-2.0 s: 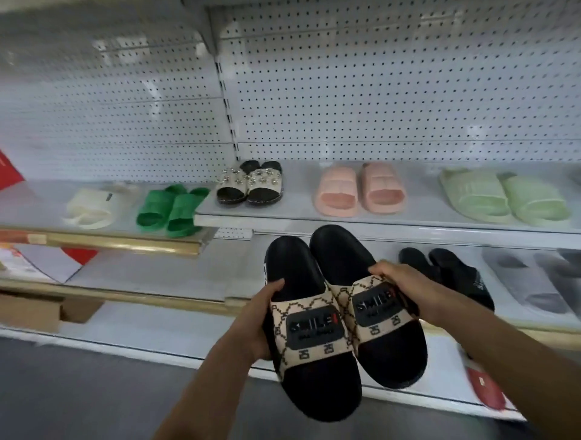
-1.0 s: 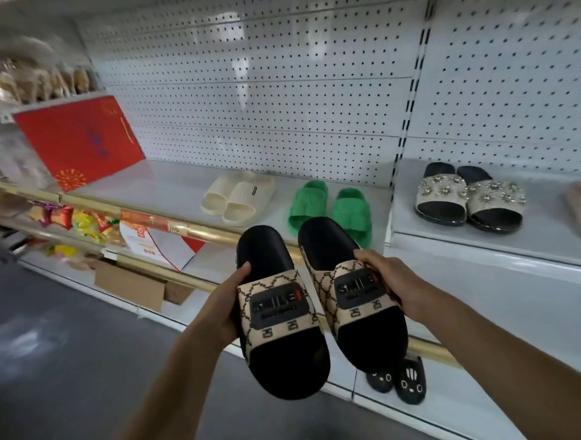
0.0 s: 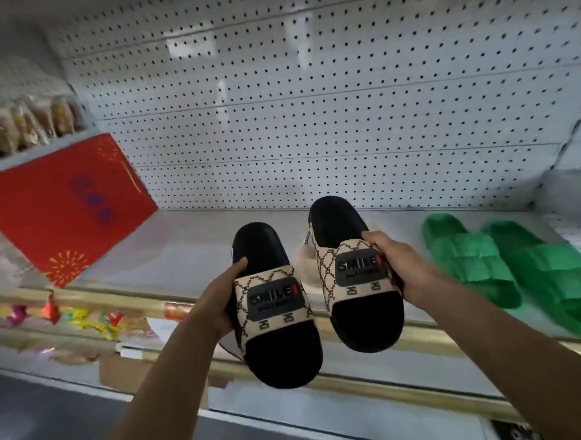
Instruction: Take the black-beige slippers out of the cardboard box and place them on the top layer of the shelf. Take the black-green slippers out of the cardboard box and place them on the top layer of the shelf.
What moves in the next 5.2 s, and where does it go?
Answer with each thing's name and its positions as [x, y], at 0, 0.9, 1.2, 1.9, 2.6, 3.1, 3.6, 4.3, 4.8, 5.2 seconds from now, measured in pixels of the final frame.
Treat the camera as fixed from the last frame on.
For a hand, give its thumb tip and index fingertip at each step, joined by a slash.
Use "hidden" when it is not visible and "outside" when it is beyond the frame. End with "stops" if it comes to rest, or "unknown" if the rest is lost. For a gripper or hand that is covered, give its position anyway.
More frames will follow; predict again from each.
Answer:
black-beige SMILE slipper: [274, 304] [199, 254] [197, 249] [179, 242] hidden hidden hidden hidden hidden hidden
black-beige SMILE slipper: [356, 272] [235, 244] [231, 245] [231, 251] hidden hidden hidden hidden hidden hidden
left hand: [251, 262]/[263, 277] [199, 220]/[201, 232] [208, 219]/[210, 231] [237, 214]/[241, 210] outside unknown
right hand: [359, 236]/[357, 255] [237, 218]/[255, 234] [240, 218]/[249, 235] [280, 239]/[278, 242] outside unknown

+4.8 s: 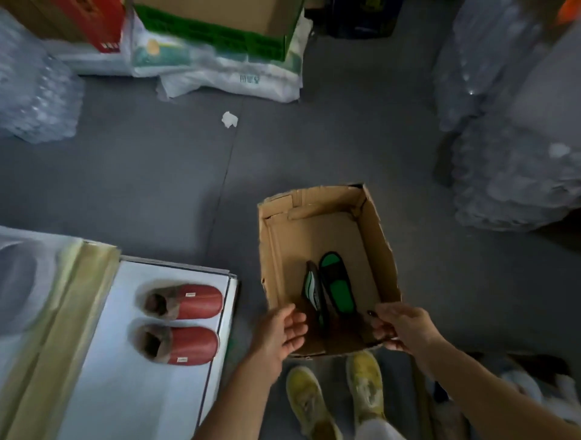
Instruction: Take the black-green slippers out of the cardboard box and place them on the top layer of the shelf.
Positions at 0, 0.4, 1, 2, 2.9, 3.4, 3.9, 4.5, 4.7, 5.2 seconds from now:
black-green slipper: [314, 293] [314, 293] [312, 291] [315, 269] [279, 255] [236, 234] [75, 241] hidden hidden hidden
black-green slipper: [337, 284] [337, 284] [333, 284] [331, 329] [340, 250] [335, 215] [314, 154] hidden hidden hidden
left hand: [292, 308]/[299, 309] [308, 293]/[308, 299] [313, 295]/[298, 292] [310, 273]/[311, 274] [274, 268]/[276, 260] [259, 274]/[262, 242] [258, 436]/[223, 264] unknown
right hand: [384, 313]/[376, 313] [353, 295]/[352, 293] [334, 297]/[346, 293] [331, 284]/[324, 285] [353, 265]/[344, 253] [359, 243]/[337, 220] [332, 216]/[356, 44] unknown

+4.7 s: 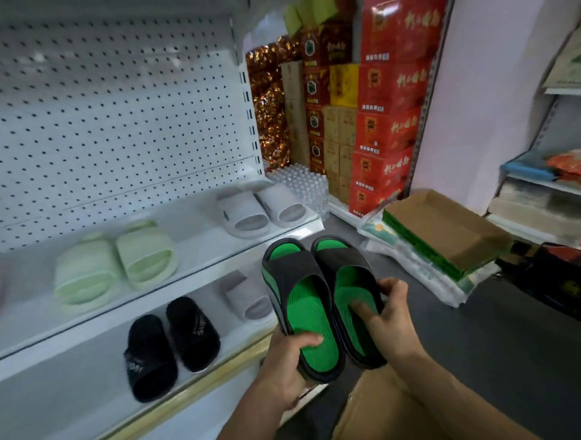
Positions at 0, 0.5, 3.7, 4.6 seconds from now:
black-green slipper: [302, 307] [127, 372] hidden hidden
black-green slipper: [350, 298] [207, 327] hidden hidden
left hand: [328, 344]/[323, 323] [154, 397]/[161, 369] unknown
right hand: [354, 300]/[375, 285] [212, 321]/[221, 309] unknown

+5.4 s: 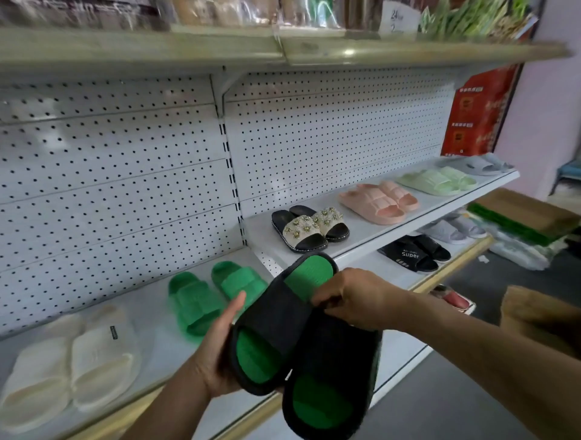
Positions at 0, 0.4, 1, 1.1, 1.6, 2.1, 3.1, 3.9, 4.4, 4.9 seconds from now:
black-green slipper: [334, 372] [351, 355] [411, 286] [418, 275] [486, 244] [476, 207] [378, 219] [364, 215] stops
black-green slipper: [281, 322] [291, 318] [354, 274] [366, 266] [441, 238] [439, 199] [355, 226] [346, 226] stops
pink slipper: [370, 205] [370, 205] [370, 205] [370, 205] [370, 205] [383, 200] [402, 181] [400, 192] [417, 188] [420, 185]
pink slipper: [398, 195] [398, 195] [398, 195] [398, 195] [398, 195] [399, 183] [420, 171] [420, 174] [439, 173] [440, 173]
light green slipper: [428, 182] [428, 182] [428, 182] [428, 182] [428, 182] [428, 182] [428, 182] [425, 184] [435, 180] [440, 179]
left hand: [256, 289]/[296, 321] [269, 306]/[302, 314] [344, 270]/[362, 268] [359, 262]/[369, 261] [404, 213]/[384, 209] [390, 196]/[380, 197] [364, 191]/[361, 188] [417, 184]/[393, 168] [435, 182]/[413, 171] [435, 183]/[411, 166]
right hand: [326, 306]/[307, 304] [324, 295]/[326, 304] [360, 250]/[388, 253] [372, 243]/[401, 242] [447, 221]/[466, 219] [444, 183]/[458, 185] [370, 202]/[363, 200] [435, 180]/[431, 164] [449, 180]/[444, 165] [438, 172]/[422, 168]

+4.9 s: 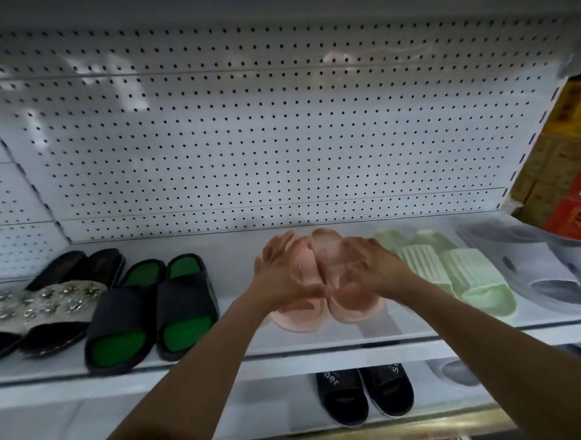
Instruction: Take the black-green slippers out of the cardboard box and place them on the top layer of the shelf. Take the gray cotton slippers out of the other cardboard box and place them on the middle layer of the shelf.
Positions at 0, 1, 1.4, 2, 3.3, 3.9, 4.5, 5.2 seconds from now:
black-green slipper: [186, 304] [199, 291] [186, 295] [153, 295] hidden hidden hidden hidden
black-green slipper: [125, 315] [141, 300] [130, 301] [95, 310] hidden hidden hidden hidden
pink slipper: [298, 286] [274, 277] [274, 277] [274, 277] hidden hidden hidden hidden
pink slipper: [345, 277] [313, 274] [313, 274] [313, 274] hidden hidden hidden hidden
left hand: [330, 292]/[311, 238] [143, 314]/[165, 259] [142, 313]/[163, 260] [232, 306]/[244, 287] outside outside outside outside
right hand: [349, 271]/[343, 245] [206, 308]/[209, 260] [216, 305]/[207, 260] [304, 323]/[287, 303] unknown

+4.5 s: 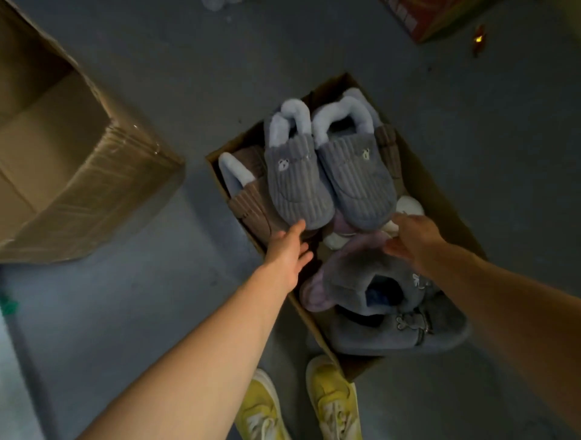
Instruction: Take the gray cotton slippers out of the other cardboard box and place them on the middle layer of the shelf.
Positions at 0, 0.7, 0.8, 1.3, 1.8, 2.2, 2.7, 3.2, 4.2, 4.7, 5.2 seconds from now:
gray cotton slipper: [297, 168] [288, 194] [280, 201] [168, 221] outside hidden hidden hidden outside outside outside
gray cotton slipper: [354, 165] [367, 183] [358, 184] [254, 184] outside hidden hidden hidden outside outside outside
left hand: [305, 222]/[296, 228] [273, 224]/[279, 232] [265, 239]/[275, 243] [148, 285]/[173, 279] outside unknown
right hand: [392, 216]/[393, 222] [391, 221]/[394, 227] [386, 226]/[381, 231] [298, 235]/[293, 232] outside/[67, 246] unknown

